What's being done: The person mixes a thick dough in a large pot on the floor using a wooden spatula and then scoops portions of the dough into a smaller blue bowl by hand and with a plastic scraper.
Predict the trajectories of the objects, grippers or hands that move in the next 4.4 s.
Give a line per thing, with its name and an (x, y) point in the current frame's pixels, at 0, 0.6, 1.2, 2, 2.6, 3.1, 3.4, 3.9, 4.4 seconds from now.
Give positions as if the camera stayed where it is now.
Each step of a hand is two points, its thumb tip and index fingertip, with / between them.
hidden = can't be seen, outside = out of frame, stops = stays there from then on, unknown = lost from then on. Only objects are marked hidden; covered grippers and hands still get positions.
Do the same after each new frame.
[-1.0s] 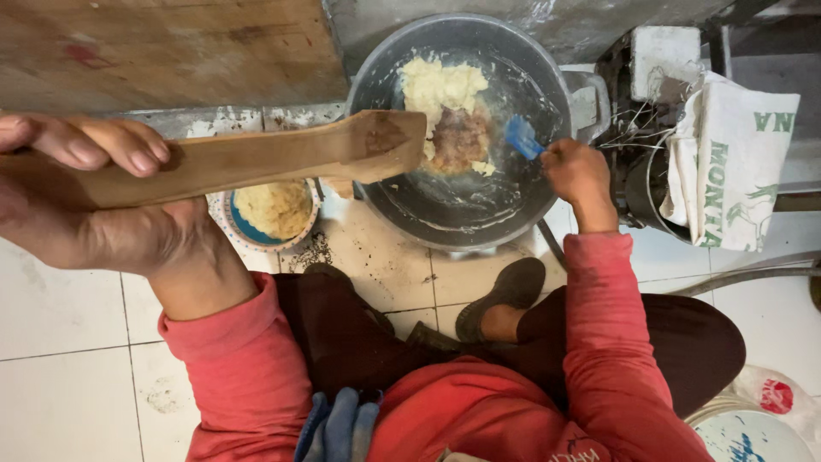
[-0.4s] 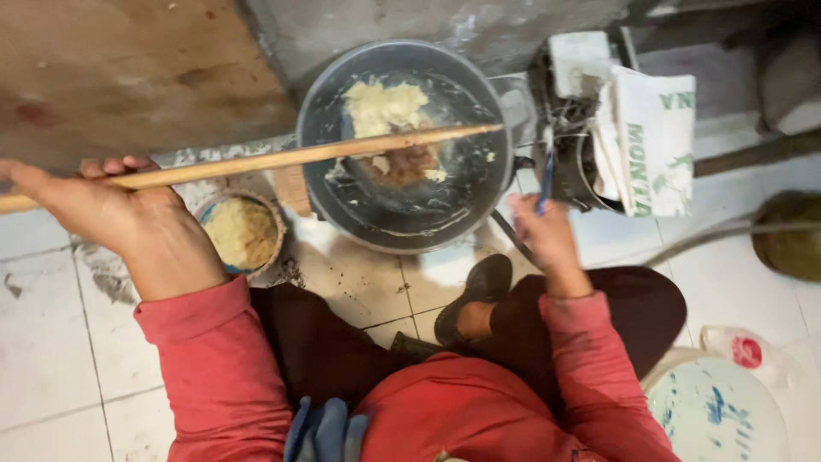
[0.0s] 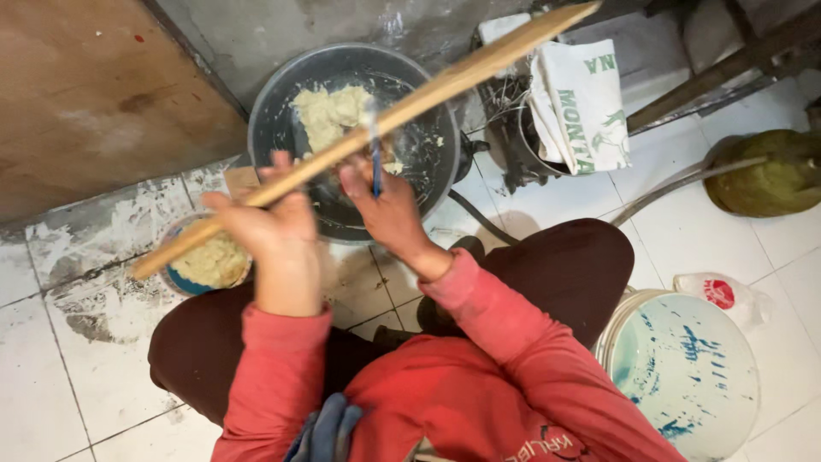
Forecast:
long wooden spatula: (372, 133) (644, 151) (711, 350) (677, 314) hidden hidden hidden hidden hidden
blue plastic scraper: (376, 160) (706, 154) (729, 431) (685, 166) (421, 124) (393, 81) (392, 89) (402, 90) (421, 119)
left hand: (196, 200)/(240, 188) (423, 342)/(433, 303) (272, 167)/(249, 170) (261, 167)/(251, 173) (254, 164)/(253, 183) stops
right hand: (350, 175)/(345, 168) (640, 201)/(643, 181) (721, 351)/(726, 346) (682, 208)/(686, 205) (437, 119)/(437, 116) (401, 73)/(402, 73) (401, 79)/(401, 76) (413, 86)/(412, 81) (429, 116)/(432, 114)

